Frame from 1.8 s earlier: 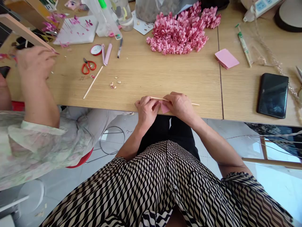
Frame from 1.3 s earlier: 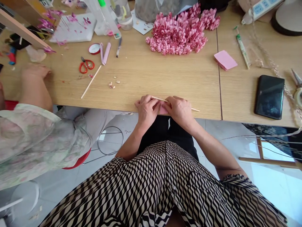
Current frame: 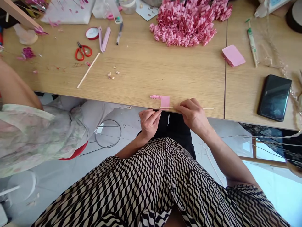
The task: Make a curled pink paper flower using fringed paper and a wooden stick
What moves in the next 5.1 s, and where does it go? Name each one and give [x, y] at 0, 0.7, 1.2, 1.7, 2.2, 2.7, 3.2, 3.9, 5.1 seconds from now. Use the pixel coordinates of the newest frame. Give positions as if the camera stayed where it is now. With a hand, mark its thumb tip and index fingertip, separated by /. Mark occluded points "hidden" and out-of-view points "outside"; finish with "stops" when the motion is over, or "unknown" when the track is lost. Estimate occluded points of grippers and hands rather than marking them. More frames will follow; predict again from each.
left hand: [160, 114]/[162, 111] [159, 114]/[161, 110] [159, 113]/[161, 108] [161, 111]/[162, 107] [163, 108]/[163, 103] [163, 111]/[164, 104] [161, 104]/[162, 102] [162, 104]/[163, 102] [163, 104]/[163, 108]
right hand: [184, 108]/[173, 109] [184, 108]/[172, 108] [185, 108]/[173, 110] [184, 108]/[173, 109] [176, 108]/[171, 107] [177, 108]/[170, 107] [178, 107]/[170, 105] [177, 108]/[171, 108] [168, 97]/[165, 98]

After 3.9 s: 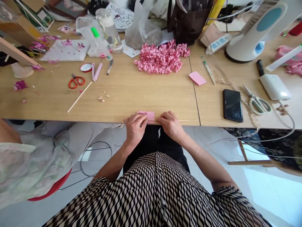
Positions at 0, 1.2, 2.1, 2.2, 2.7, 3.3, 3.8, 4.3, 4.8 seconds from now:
left hand: [147, 118]/[148, 116] [148, 118]/[149, 122] [147, 121]/[148, 122] [147, 121]/[148, 122] [146, 122]/[148, 121] [149, 122]/[149, 118] [145, 122]/[147, 119] [151, 121]/[151, 115] [154, 122]/[152, 115]
right hand: [160, 120]/[156, 121] [152, 112]/[150, 113] [153, 115]/[149, 115] [152, 119]/[151, 119] [151, 122]/[152, 122] [152, 120]/[149, 120] [150, 121]/[150, 121] [159, 116]/[155, 118] [160, 115]/[156, 117]

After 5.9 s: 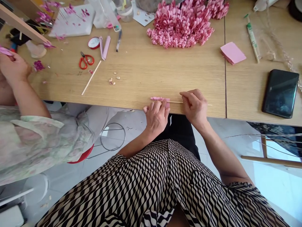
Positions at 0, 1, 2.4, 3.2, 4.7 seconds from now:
partly curled pink fringed paper strip: [164, 100] [164, 100] [165, 107] stops
left hand: [169, 109]/[166, 101] [168, 107]/[167, 100] [163, 100]/[163, 101] [161, 101]/[162, 100] [161, 117]/[163, 112]
right hand: [184, 97]/[179, 95] [183, 98]/[177, 95] [175, 100]/[174, 103] [184, 100]/[182, 101] [176, 108]/[175, 111]

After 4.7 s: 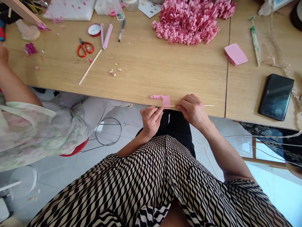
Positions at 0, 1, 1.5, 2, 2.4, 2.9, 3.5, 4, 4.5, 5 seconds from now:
left hand: [162, 112]/[165, 107] [161, 113]/[164, 110] [162, 111]/[165, 107] [162, 107]/[164, 106] [163, 107]/[165, 104] [162, 106]/[163, 99] [168, 107]/[167, 100] stops
right hand: [178, 104]/[176, 107] [178, 104]/[176, 108] [178, 105]/[176, 108] [179, 104]/[176, 108] [178, 106]/[173, 107] [177, 107]/[171, 106] [178, 103]/[172, 101] [178, 103]/[172, 103] [175, 100]/[171, 101] [169, 98]/[166, 99]

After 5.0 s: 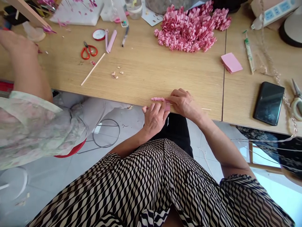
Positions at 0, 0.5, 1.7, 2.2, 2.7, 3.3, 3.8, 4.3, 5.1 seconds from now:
thin wooden stick: [186, 106] [185, 108] [187, 106] [188, 106] [189, 105] [189, 104] [189, 104] [189, 104] [192, 104]
left hand: [169, 111]/[167, 101] [169, 112]/[166, 102] [172, 108]/[169, 100] [173, 110]/[171, 100] [174, 109]/[171, 99] [174, 107]/[171, 99] [170, 104]/[170, 98] [165, 98]/[167, 97] [166, 99]/[164, 96]
right hand: [169, 101]/[166, 102] [168, 101]/[169, 103] [172, 100]/[167, 101] [175, 103]/[171, 104] [184, 97]/[178, 95] [185, 96]/[180, 94] [178, 102]/[177, 103] [179, 101]/[178, 103] [184, 101]/[182, 103]

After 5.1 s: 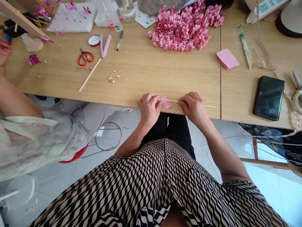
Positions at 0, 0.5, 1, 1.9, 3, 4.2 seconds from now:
thin wooden stick: [190, 103] [188, 104] [187, 104] [184, 108] [184, 108] [184, 111]
left hand: [163, 100]/[161, 97] [161, 100]/[162, 99] [162, 99]/[163, 100] [160, 115]/[162, 113] [160, 115]/[163, 111] [162, 111]/[162, 102]
right hand: [181, 101]/[179, 103] [179, 102]/[177, 105] [178, 102]/[177, 105] [175, 108]/[174, 111] [176, 107]/[174, 111] [174, 108]/[169, 111]

